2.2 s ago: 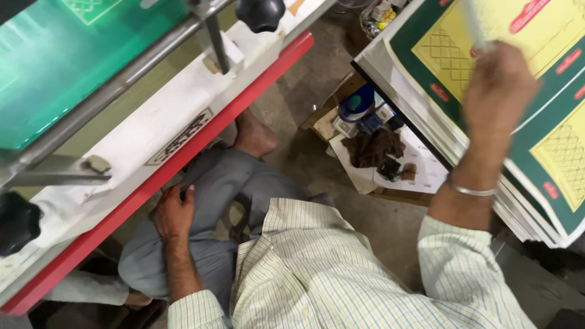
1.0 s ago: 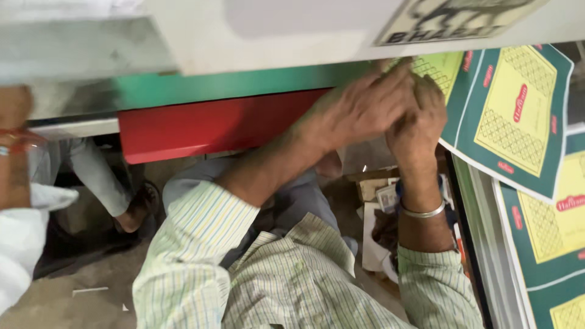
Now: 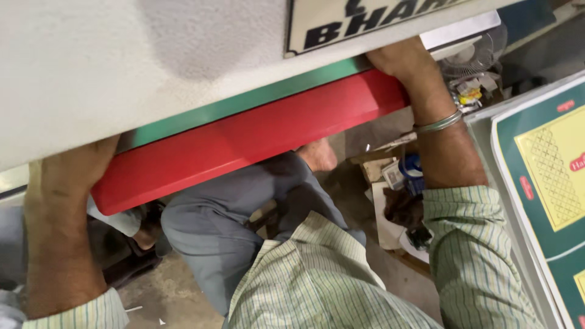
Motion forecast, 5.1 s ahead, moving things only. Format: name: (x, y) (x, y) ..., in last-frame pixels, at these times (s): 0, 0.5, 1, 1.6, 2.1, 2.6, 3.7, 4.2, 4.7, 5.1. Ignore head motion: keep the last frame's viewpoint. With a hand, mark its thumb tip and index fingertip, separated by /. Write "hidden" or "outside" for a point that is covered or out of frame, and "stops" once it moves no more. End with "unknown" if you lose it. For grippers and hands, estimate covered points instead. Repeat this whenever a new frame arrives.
green and yellow printed sheet: (551, 201) (551, 201) (551, 201) outside outside outside (568, 238) (472, 97) hidden hidden
left hand: (120, 111)/(107, 96) (135, 131)/(122, 110) (235, 215)/(228, 207) (233, 158)/(227, 151) (229, 156)/(226, 152) (229, 157)/(226, 153) (251, 169)/(250, 164) (351, 76)/(350, 60) (114, 23)/(103, 2) (93, 86)/(84, 69)
right hand: (363, 37)/(360, 27) (385, 39)/(385, 19) (430, 120)/(449, 102) (518, 186)/(514, 181) (497, 177)/(513, 180) outside (544, 160)/(544, 154) (375, 71)/(368, 52) (392, 18)/(389, 14) (355, 40)/(352, 28)

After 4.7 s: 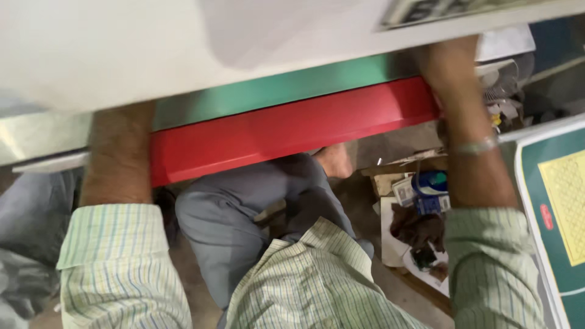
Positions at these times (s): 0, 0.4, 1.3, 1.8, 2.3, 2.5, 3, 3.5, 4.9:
green and yellow printed sheet: (559, 228) (559, 228) (559, 228) (559, 228) (573, 229) (576, 239) outside outside (434, 105)
left hand: (167, 22)/(159, 3) (143, 76)/(137, 61) (180, 146)/(167, 134) (253, 167)/(249, 162) (252, 148)/(244, 146) (250, 147)/(242, 147) (244, 147)/(240, 140) (243, 148)/(241, 141) (355, 96)/(355, 90)
right hand: (419, 39)/(416, 35) (382, 57)/(380, 45) (425, 72)/(432, 57) (495, 180)/(524, 168) (536, 205)/(532, 202) (531, 203)/(538, 205) (513, 196)/(528, 211) (529, 189)/(540, 198) (372, 101)/(373, 86)

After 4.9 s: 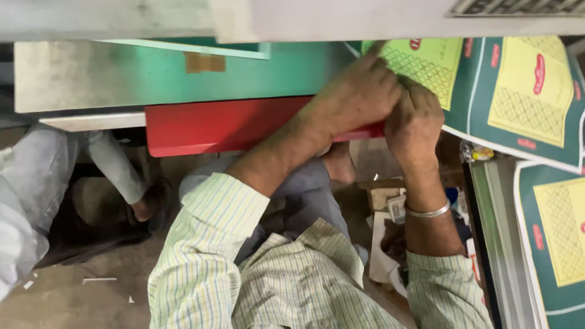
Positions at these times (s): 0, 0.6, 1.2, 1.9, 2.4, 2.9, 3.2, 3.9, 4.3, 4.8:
green and yellow printed sheet: (558, 247) (558, 247) (558, 247) (558, 247) (558, 247) outside outside outside (565, 254) (543, 149)
left hand: (382, 91)/(382, 84) (170, 13)/outside (192, 86)/(182, 66) (255, 196)/(252, 188) (260, 153)/(255, 143) (252, 152)/(248, 146) (252, 151)/(248, 145) (258, 152)/(255, 143) (263, 153)/(257, 144) (366, 163)/(373, 155)
right hand: (397, 98)/(402, 82) (405, 45)/(414, 31) (426, 70)/(429, 56) (440, 164)/(456, 151) (513, 235)/(528, 233) (498, 225)/(523, 223) (515, 231)/(524, 223) (523, 224)/(534, 209) (527, 229)/(533, 217) (475, 118)/(478, 101)

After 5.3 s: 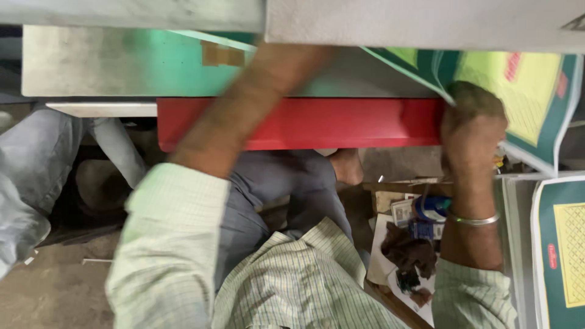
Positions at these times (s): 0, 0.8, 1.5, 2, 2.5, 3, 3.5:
green and yellow printed sheet: (562, 256) (562, 256) (562, 256) (562, 256) outside outside outside
left hand: (321, 36)/(330, 17) (192, 77)/(189, 54) (259, 188)/(256, 182) (313, 308)/(326, 311) outside (281, 156)/(277, 150) (278, 156)/(272, 154)
right hand: (458, 104)/(452, 87) (441, 74)/(447, 73) (474, 139)/(487, 124) (519, 251)/(550, 259) (550, 270)/(553, 262) (542, 269)/(544, 259) (540, 270)/(551, 258)

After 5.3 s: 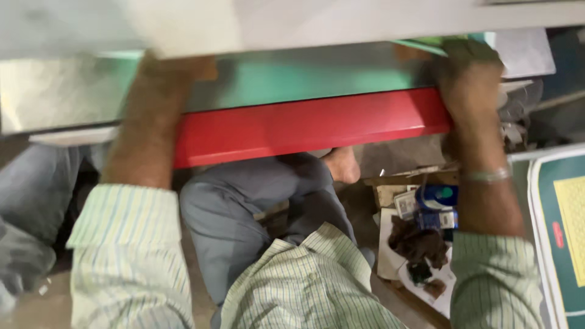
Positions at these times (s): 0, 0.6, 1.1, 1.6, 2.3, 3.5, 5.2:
green and yellow printed sheet: (562, 242) (562, 242) (562, 242) (562, 242) (562, 242) outside (444, 37)
left hand: (221, 19)/outside (194, 90)/(174, 73) (199, 97)/(195, 82) (278, 212)/(276, 198) (260, 159)/(256, 154) (266, 156)/(261, 153) unknown
right hand: (453, 62)/(445, 48) (412, 61)/(417, 53) (438, 59)/(445, 41) (464, 173)/(486, 158) (518, 233)/(544, 230) (531, 240)/(543, 234) (458, 68)/(453, 57)

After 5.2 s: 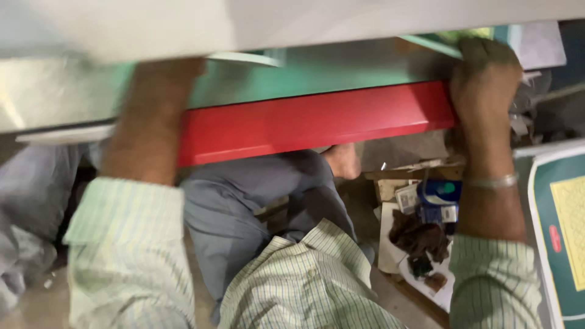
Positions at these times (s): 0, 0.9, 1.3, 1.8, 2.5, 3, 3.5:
green and yellow printed sheet: (562, 242) (562, 242) (562, 242) (562, 242) outside outside outside
right hand: (461, 65)/(455, 53) (441, 53)/(443, 40) (451, 69)/(459, 50) (523, 217)/(569, 213) outside (546, 239)/(560, 229) (553, 235)/(560, 227)

